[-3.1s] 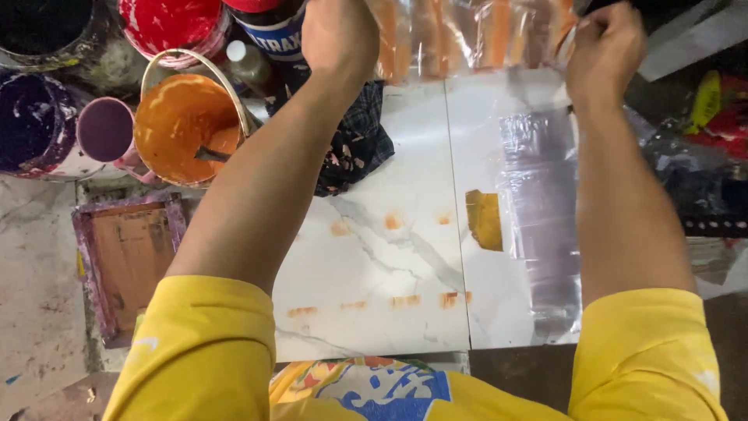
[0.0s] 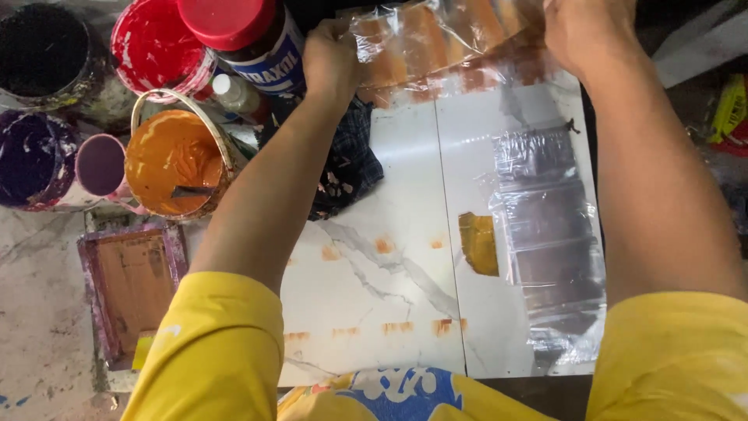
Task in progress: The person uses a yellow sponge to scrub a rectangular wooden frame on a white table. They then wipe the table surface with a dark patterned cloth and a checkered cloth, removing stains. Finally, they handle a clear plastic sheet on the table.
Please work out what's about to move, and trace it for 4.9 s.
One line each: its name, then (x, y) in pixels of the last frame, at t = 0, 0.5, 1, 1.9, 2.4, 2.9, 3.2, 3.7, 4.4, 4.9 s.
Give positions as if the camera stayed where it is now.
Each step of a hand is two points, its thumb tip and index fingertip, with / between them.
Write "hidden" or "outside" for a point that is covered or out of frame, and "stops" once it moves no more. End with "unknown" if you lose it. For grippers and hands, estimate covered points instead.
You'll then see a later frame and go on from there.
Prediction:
orange-printed plastic sheet: (450, 33) (458, 38) (439, 62) stops
black floral cloth: (333, 181) (333, 181) (333, 181) (333, 181) (333, 181) (278, 205) (311, 333) outside (301, 322) (259, 337)
left hand: (343, 40)/(344, 25) (345, 53)/(343, 44) (398, 194)/(389, 171) outside (225, 419)/(216, 400) (233, 366)/(225, 330) (296, 379)/(277, 366) outside/(251, 420) (235, 324)/(229, 316) (303, 363)/(298, 344)
right hand: (556, 7)/(559, 22) (574, 25)/(589, 9) (560, 94)/(545, 63) (297, 361)/(302, 345) (292, 266)/(286, 250) (291, 240)/(256, 237) (299, 370)/(302, 367) outside (358, 336)/(350, 327) (333, 364)/(344, 320)

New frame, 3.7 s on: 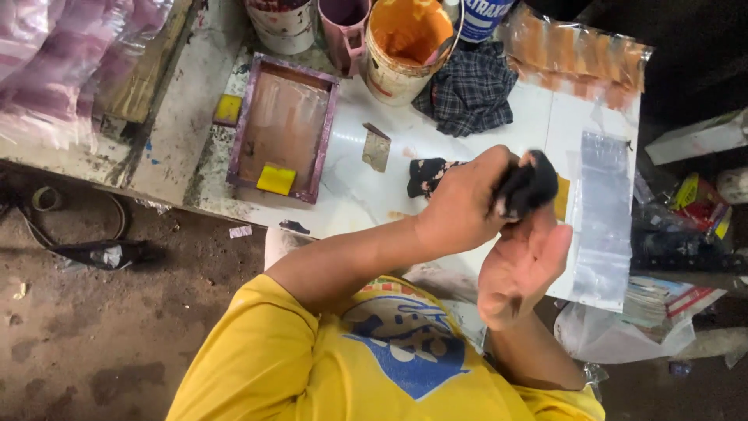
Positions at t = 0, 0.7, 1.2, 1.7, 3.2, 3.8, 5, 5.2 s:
black floral cloth: (503, 185) (449, 180) (411, 181) (411, 181) (444, 191) (452, 201) (474, 188) (506, 223)
left hand: (508, 199)/(511, 172) (417, 154)/(416, 145) (444, 210)/(449, 192) (437, 214)/(440, 191) (413, 204)/(412, 177) (424, 219)/(432, 184) (448, 204)/(450, 167) (481, 245)/(493, 208)
right hand: (486, 308)/(568, 231) (482, 209)/(490, 193) (464, 220)/(481, 190) (459, 220)/(480, 190) (468, 226)/(470, 203) (473, 215)/(465, 203) (489, 247)/(517, 210) (495, 276)/(535, 249)

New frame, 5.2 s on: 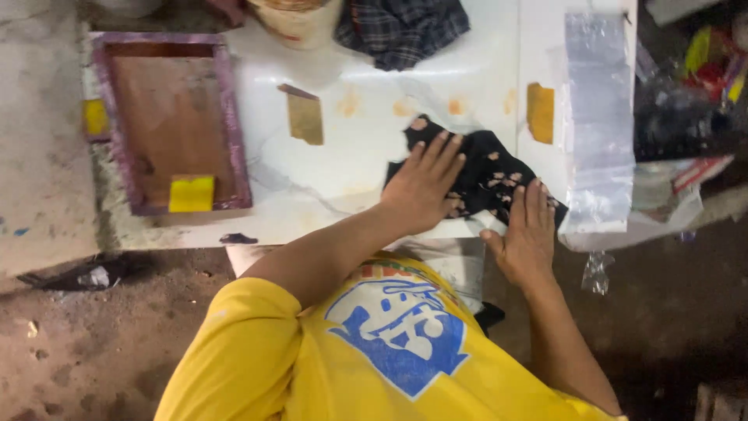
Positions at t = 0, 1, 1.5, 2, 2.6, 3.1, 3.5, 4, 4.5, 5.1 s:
black floral cloth: (479, 173) (408, 177) (417, 159) (401, 177) (401, 144) (446, 128) (451, 114) (452, 100) (464, 181) (342, 196)
left hand: (455, 205)/(463, 156) (374, 206)/(361, 156) (392, 176)/(382, 129) (380, 196)/(377, 147) (389, 174)/(372, 126) (421, 160)/(411, 113) (426, 164)/(419, 122) (424, 144)/(411, 100) (432, 202)/(430, 152) (345, 232)/(326, 185)
right hand: (478, 234)/(520, 189) (441, 224)/(463, 171) (438, 211)/(454, 159) (421, 233)/(429, 179) (415, 174)/(422, 131) (438, 180)/(474, 136) (456, 119)/(485, 85) (468, 105)/(490, 71) (480, 238)/(505, 193) (349, 249)/(344, 190)

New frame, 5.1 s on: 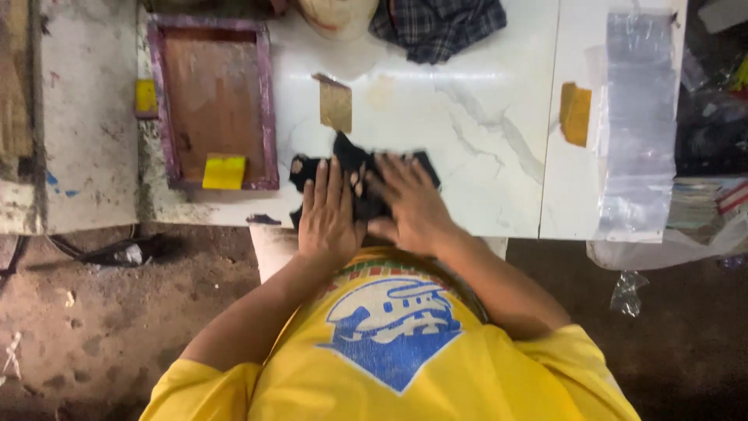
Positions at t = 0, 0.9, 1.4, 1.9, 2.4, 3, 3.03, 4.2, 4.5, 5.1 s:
black floral cloth: (365, 185) (395, 134) (402, 185) (467, 132) (445, 146) (383, 207) (387, 207) (424, 200) (450, 117) (424, 183)
left hand: (364, 222)/(350, 175) (382, 193)/(363, 150) (390, 195)/(372, 149) (449, 135)/(433, 91) (425, 157)/(399, 108) (369, 225)/(364, 171) (368, 227)/(365, 173) (387, 223)/(371, 172) (432, 140)/(414, 91) (408, 206)/(413, 164)
right hand: (367, 238)/(367, 181) (416, 166)/(423, 112) (433, 264)/(436, 208) (464, 224)/(491, 178) (466, 209)/(486, 162) (400, 271)/(399, 215) (406, 274)/(404, 217) (466, 247)/(466, 198) (465, 142)/(491, 102) (412, 228)/(431, 179)

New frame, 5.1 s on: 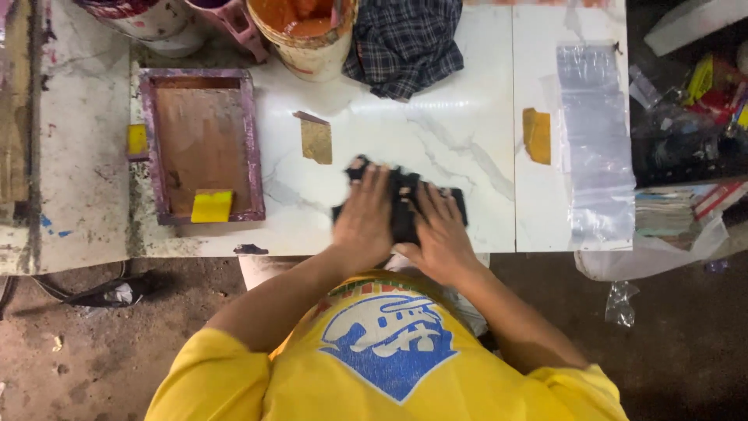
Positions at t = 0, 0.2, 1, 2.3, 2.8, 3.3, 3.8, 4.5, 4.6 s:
black floral cloth: (402, 201) (460, 190) (492, 201) (580, 233) (590, 234) (574, 223) (557, 223) (541, 209) (540, 209)
dark checkered cloth: (404, 47) (404, 47) (418, 107) (471, 180) (454, 189) (373, 194) (381, 120) (430, 115) (417, 87)
left hand: (388, 224)/(390, 185) (457, 203)/(468, 157) (440, 175)/(422, 134) (491, 234)/(498, 179) (476, 247)/(480, 185) (420, 222)/(394, 167) (437, 144)/(407, 92) (441, 179)/(461, 125) (432, 138)/(454, 87)
right hand: (393, 245)/(408, 198) (447, 205)/(457, 176) (470, 221)/(492, 191) (570, 232)/(601, 216) (579, 232)/(605, 222) (567, 230)/(600, 213) (543, 224)/(559, 210) (537, 206)/(549, 196) (539, 213)/(562, 192)

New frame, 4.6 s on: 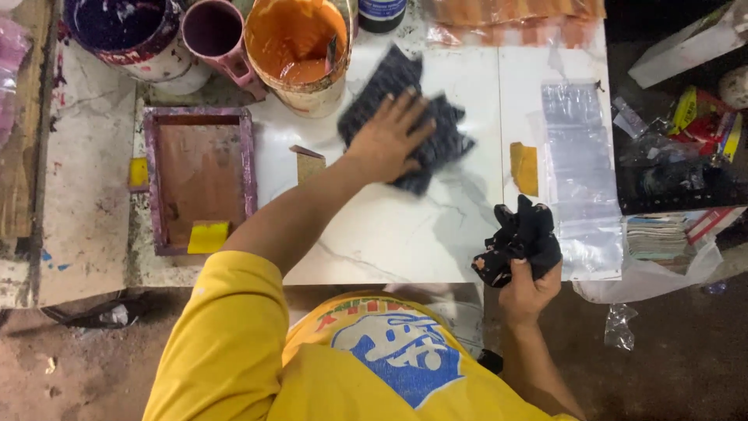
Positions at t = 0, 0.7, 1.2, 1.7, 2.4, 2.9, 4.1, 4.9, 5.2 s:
black floral cloth: (520, 240) (506, 223) (460, 108) (382, 21) (387, 52) stops
dark checkered cloth: (403, 120) (387, 67) (385, 94) stops
clear plastic sheet: (581, 179) (581, 179) (581, 179) (581, 179) (581, 179) (578, 172) (582, 174) (421, 241) (404, 219)
left hand: (419, 168)/(438, 120) (413, 111)/(413, 92) (402, 158)/(387, 129) (394, 146)/(380, 125) (385, 237)/(375, 204) (385, 236)/(372, 202) (382, 237)/(371, 204) (383, 190)/(385, 169) (363, 181)/(350, 153)
right hand: (519, 245)/(539, 225) (499, 226)/(510, 216) (458, 121)/(472, 111) (371, 48)/(383, 29) (485, 237)/(483, 223) (597, 232)/(624, 231) (645, 222)/(639, 228) (464, 268)/(453, 264) (460, 264)/(450, 253)

